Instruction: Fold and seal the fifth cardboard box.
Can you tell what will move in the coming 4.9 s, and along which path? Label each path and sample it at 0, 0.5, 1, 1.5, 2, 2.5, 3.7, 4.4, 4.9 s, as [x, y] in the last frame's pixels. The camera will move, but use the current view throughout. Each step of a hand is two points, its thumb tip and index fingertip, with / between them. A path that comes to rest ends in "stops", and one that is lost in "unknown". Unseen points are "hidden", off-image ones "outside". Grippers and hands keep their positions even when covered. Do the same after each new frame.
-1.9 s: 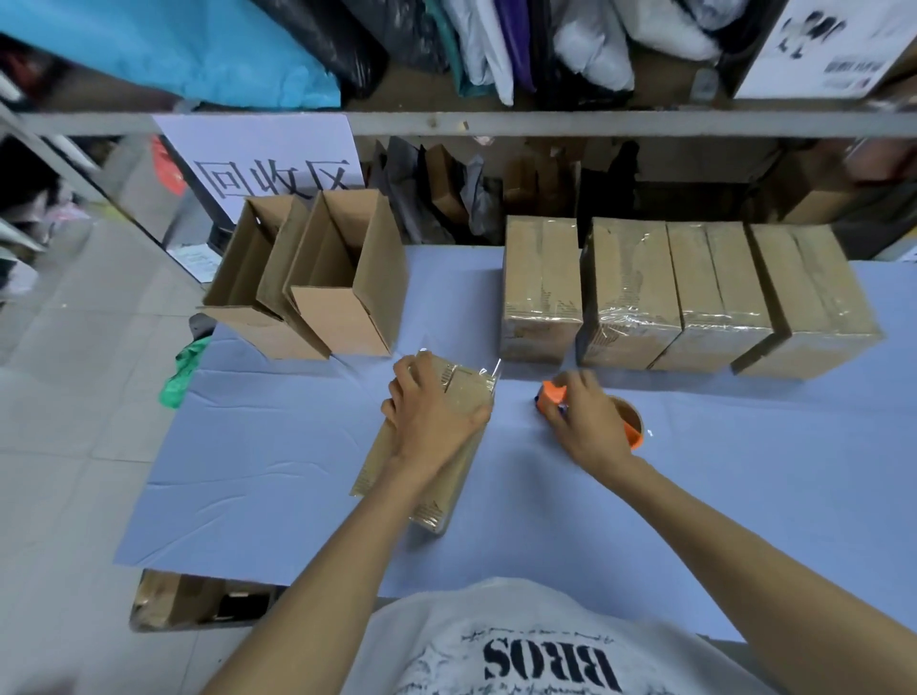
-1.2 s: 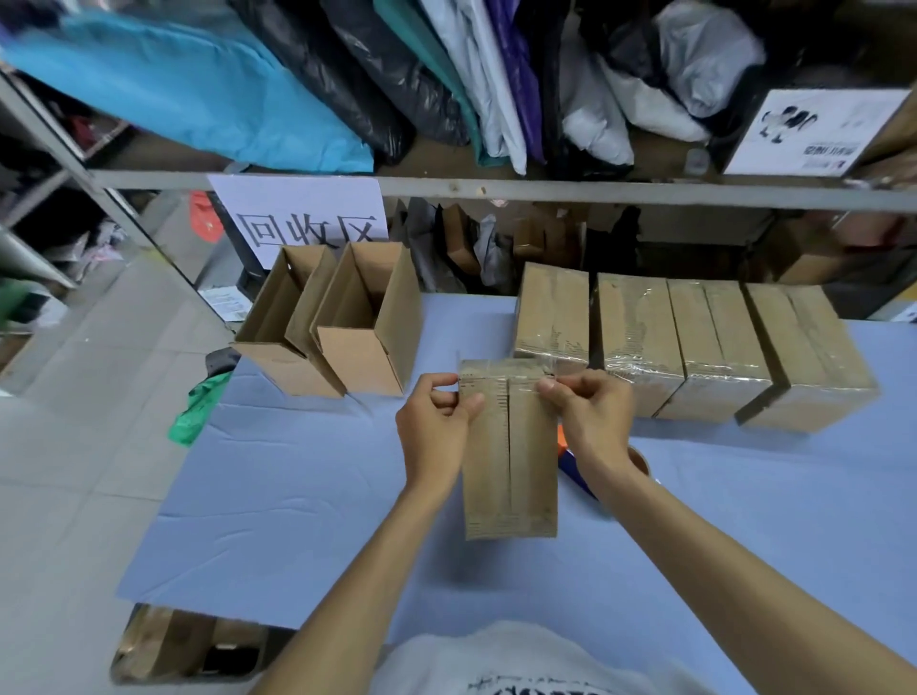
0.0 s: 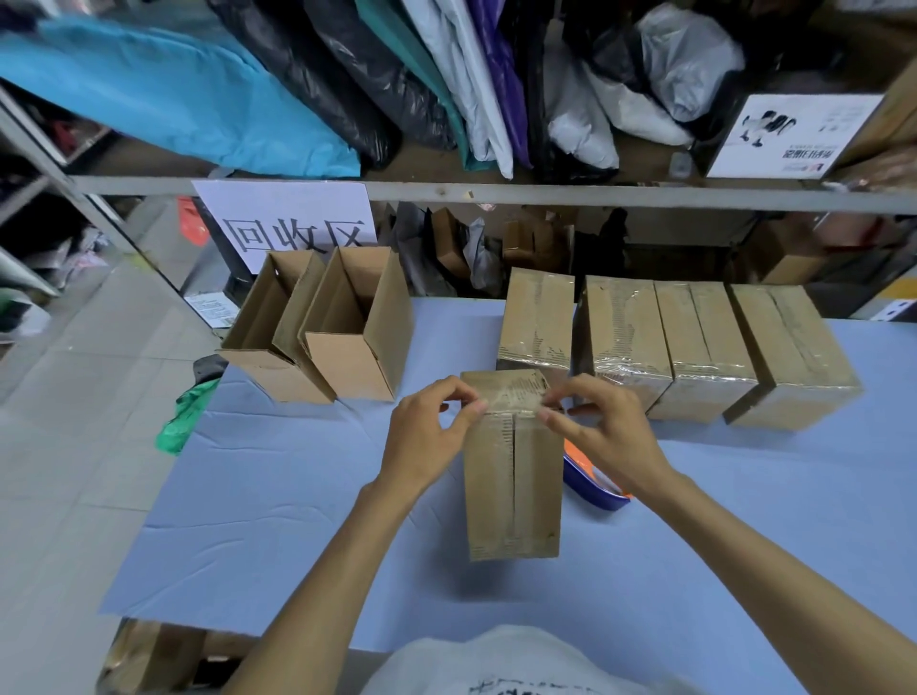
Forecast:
taped brown cardboard box: [512, 463] [512, 467] [513, 470] [514, 474] [514, 479] [512, 478] [511, 472] [445, 396] [460, 315]
left hand: [484, 400]/[480, 403] [476, 399]/[475, 407] [483, 411]/[465, 394] [507, 412]/[481, 406] [508, 424]/[476, 408] [489, 409]/[477, 404] [490, 412]/[494, 400] [443, 378]/[406, 327] [450, 313]/[425, 268]
right hand: [539, 413]/[544, 406] [542, 401]/[546, 408] [538, 410]/[555, 423] [521, 418]/[537, 418] [514, 436]/[527, 439] [533, 428]/[535, 433] [521, 426]/[534, 374] [479, 376]/[480, 345] [473, 307]/[485, 270]

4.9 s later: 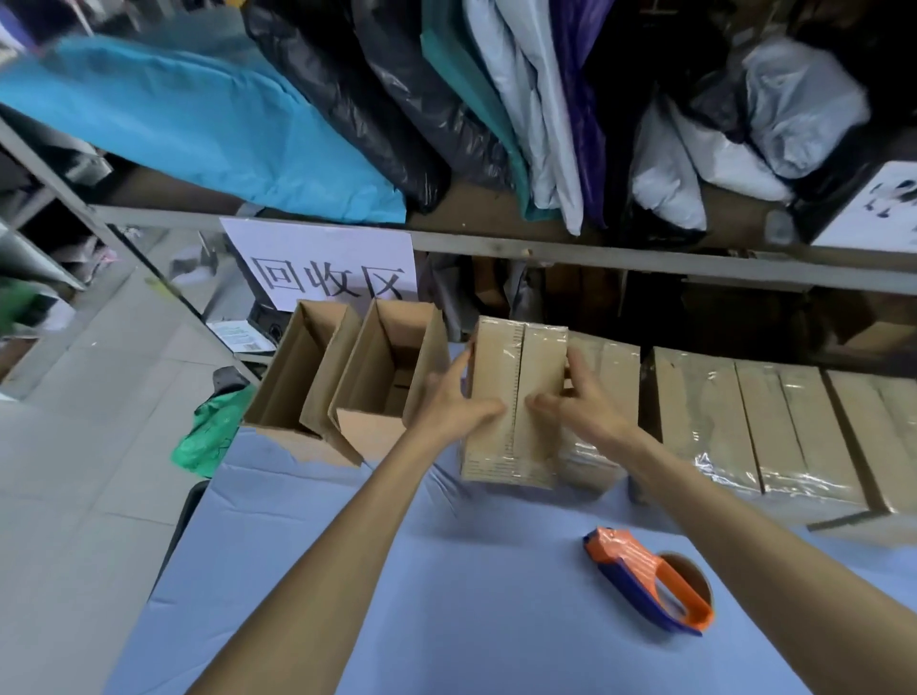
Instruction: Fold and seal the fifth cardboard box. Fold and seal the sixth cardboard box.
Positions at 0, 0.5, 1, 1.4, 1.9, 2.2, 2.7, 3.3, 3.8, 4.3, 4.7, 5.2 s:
plain brown cardboard box: [387, 381] [387, 381] [390, 374] [394, 425] [401, 518] [453, 536] [533, 563] [533, 571] [535, 573] [535, 568] [534, 572] [535, 581]
left hand: [505, 402]/[476, 340] [505, 407]/[483, 360] [438, 378]/[411, 349] [398, 458]/[400, 446] [329, 602]/[342, 598] [403, 615]/[411, 589] [465, 581]/[454, 516] [471, 578]/[454, 526] [480, 562]/[479, 546] [486, 576]/[485, 542] [492, 573]/[444, 498] [489, 571]/[469, 544]
right hand: [532, 395]/[547, 349] [517, 417]/[539, 358] [518, 420]/[524, 401] [523, 482]/[519, 441] [440, 502]/[466, 472] [530, 553]/[525, 520] [617, 603]/[623, 574] [609, 597]/[625, 565] [598, 576]/[591, 554] [590, 603]/[595, 552] [582, 600]/[632, 521] [592, 587]/[605, 578]

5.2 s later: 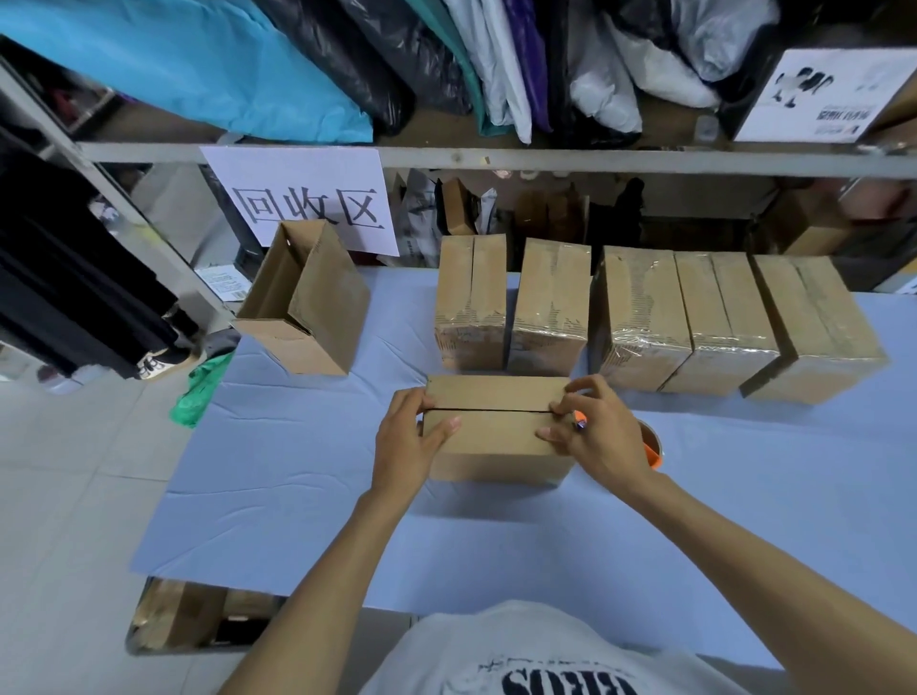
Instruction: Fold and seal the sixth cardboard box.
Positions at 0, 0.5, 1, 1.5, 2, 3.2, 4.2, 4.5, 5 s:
plain brown cardboard box: [499, 428] [502, 425] [500, 420] [501, 421] [503, 424] [559, 431] stops
orange and blue tape dispenser: [622, 440] [622, 440] [622, 440] [613, 432] [644, 397] [588, 387] stops
left hand: [457, 416]/[440, 399] [455, 403]/[427, 398] [452, 412]/[433, 400] [455, 412]/[434, 400] [461, 412]/[439, 403] [523, 385]/[532, 386] [528, 385]/[525, 381] [529, 382]/[526, 379] [521, 394]/[523, 390]
right hand: [544, 421]/[556, 416] [529, 403]/[555, 376] [531, 402]/[559, 375] [590, 460]/[618, 429] [656, 424]/[664, 407] [592, 427]/[597, 388] [586, 429]/[592, 384] [583, 434]/[593, 382] [576, 417]/[586, 378]

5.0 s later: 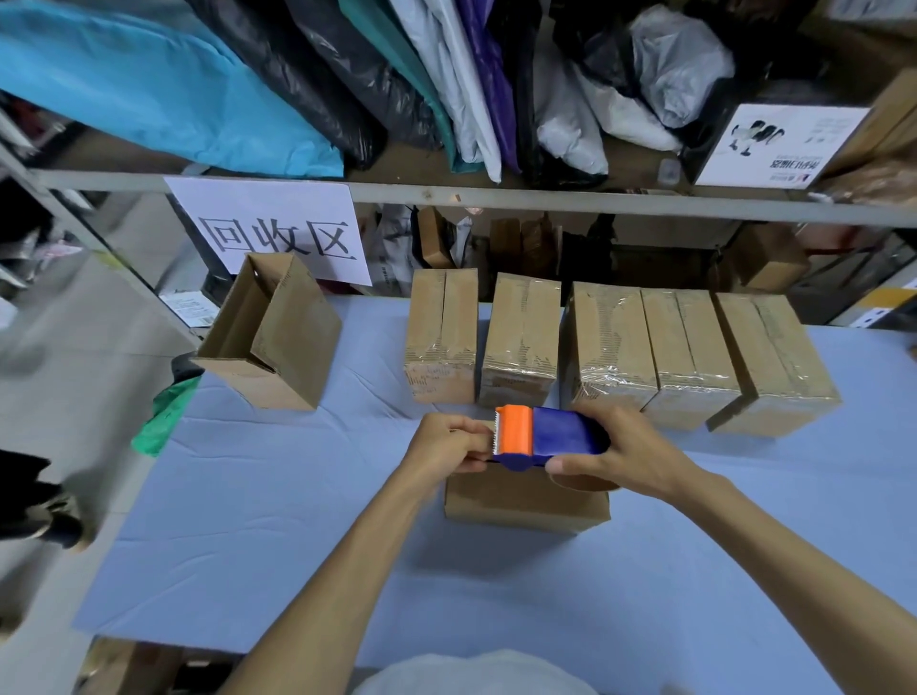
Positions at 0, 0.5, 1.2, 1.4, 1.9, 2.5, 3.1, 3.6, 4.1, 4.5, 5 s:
plain brown cardboard box: [526, 481] [526, 481] [526, 481] [526, 481] [526, 481] [524, 473] [524, 474] [525, 477] [515, 476] [459, 477] [454, 470]
orange and blue tape dispenser: [556, 437] [556, 445] [560, 447] [560, 447] [555, 444] [550, 447] [546, 450] [593, 452] [607, 456] [543, 453] [544, 449]
left hand: [490, 438]/[491, 434] [443, 448]/[451, 447] [421, 443]/[424, 447] [419, 450]/[426, 451] [434, 468]/[444, 462] [445, 457]/[440, 443] [475, 443]/[456, 451] [466, 442]/[455, 452] [453, 444]/[439, 460] [401, 442]/[411, 421] [469, 456]/[468, 453]
right hand: [542, 469]/[553, 424] [550, 476]/[553, 415] [542, 476]/[552, 416] [544, 475]/[554, 415] [537, 473]/[549, 412] [531, 469]/[545, 413] [521, 467]/[536, 409] [581, 479]/[582, 427] [589, 482]/[591, 427] [526, 477]/[533, 418] [526, 473]/[533, 409]

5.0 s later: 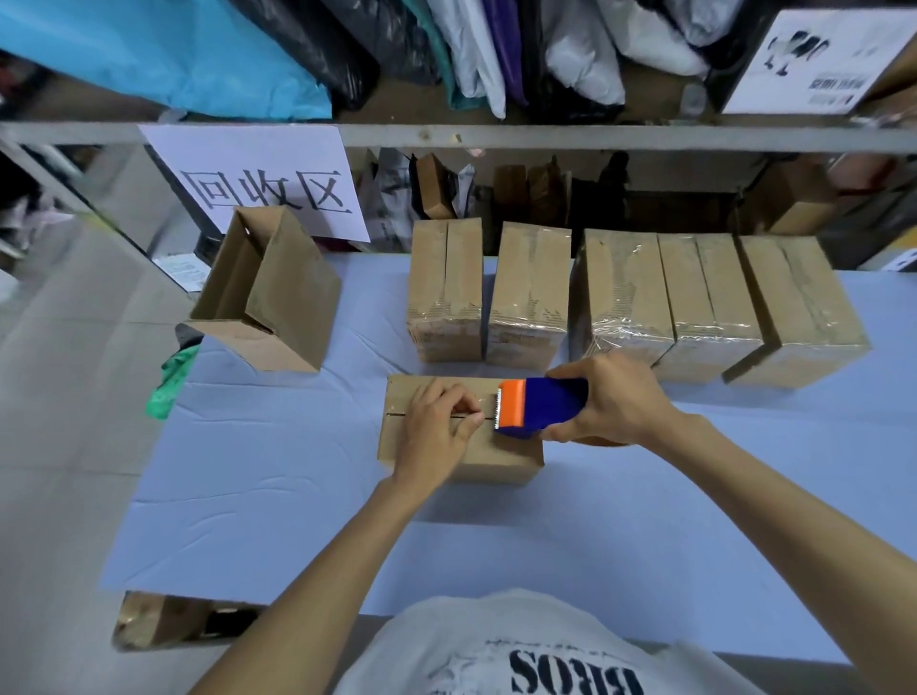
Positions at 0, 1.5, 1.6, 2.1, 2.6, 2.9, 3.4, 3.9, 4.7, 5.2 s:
plain brown cardboard box: [461, 428] [465, 422] [466, 422] [466, 423] [465, 426] [464, 425] [465, 427] [463, 427] [463, 426] [468, 450]
orange and blue tape dispenser: [555, 406] [618, 418] [612, 416] [605, 400] [598, 422] [597, 421] [609, 436] stops
left hand: [476, 414]/[475, 411] [528, 415]/[521, 409] [529, 413]/[524, 408] [529, 412]/[522, 407] [530, 409]/[523, 406] [502, 404]/[519, 403] [408, 396]/[385, 396] [408, 395]/[390, 398] [424, 411]/[383, 405] [480, 421]/[437, 362]
right hand: [536, 430]/[543, 365] [608, 446]/[610, 408] [599, 442]/[602, 404] [591, 433]/[598, 389] [612, 458]/[588, 413] [562, 420]/[582, 421] [520, 411]/[552, 445] [522, 387]/[549, 436] [487, 410]/[545, 429] [535, 411]/[553, 422]

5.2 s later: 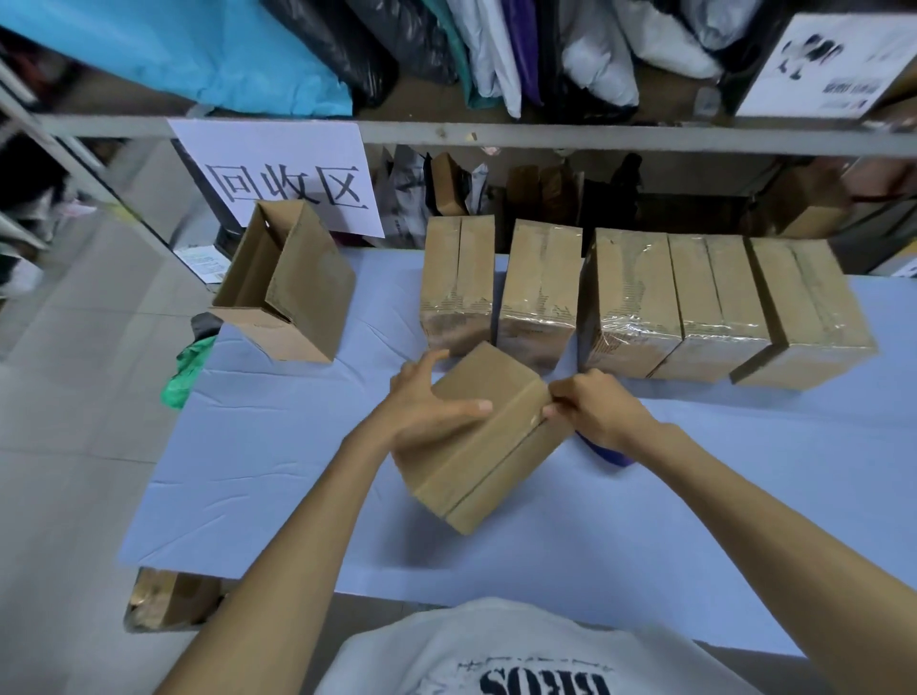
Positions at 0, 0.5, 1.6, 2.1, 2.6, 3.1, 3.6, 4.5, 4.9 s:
plain brown cardboard box: [477, 437] [485, 448] [458, 460] stops
orange and blue tape dispenser: [609, 437] [609, 437] [595, 385] [601, 363] [595, 360] [606, 364] [631, 372] [615, 377] [614, 377]
left hand: [490, 407]/[448, 351] [526, 421]/[445, 379] [516, 413]/[488, 353] [535, 359]/[551, 350] [519, 360]/[528, 366] [487, 361]/[487, 381] [498, 367]/[490, 378] [494, 375]/[494, 378] [489, 379]/[493, 378]
right hand: [543, 401]/[561, 412] [515, 394]/[521, 385] [596, 412]/[577, 389] [611, 390]/[609, 352] [574, 392]/[601, 353] [590, 390]/[599, 354] [611, 400]/[624, 358] [596, 403]/[613, 364] [595, 406]/[610, 363]

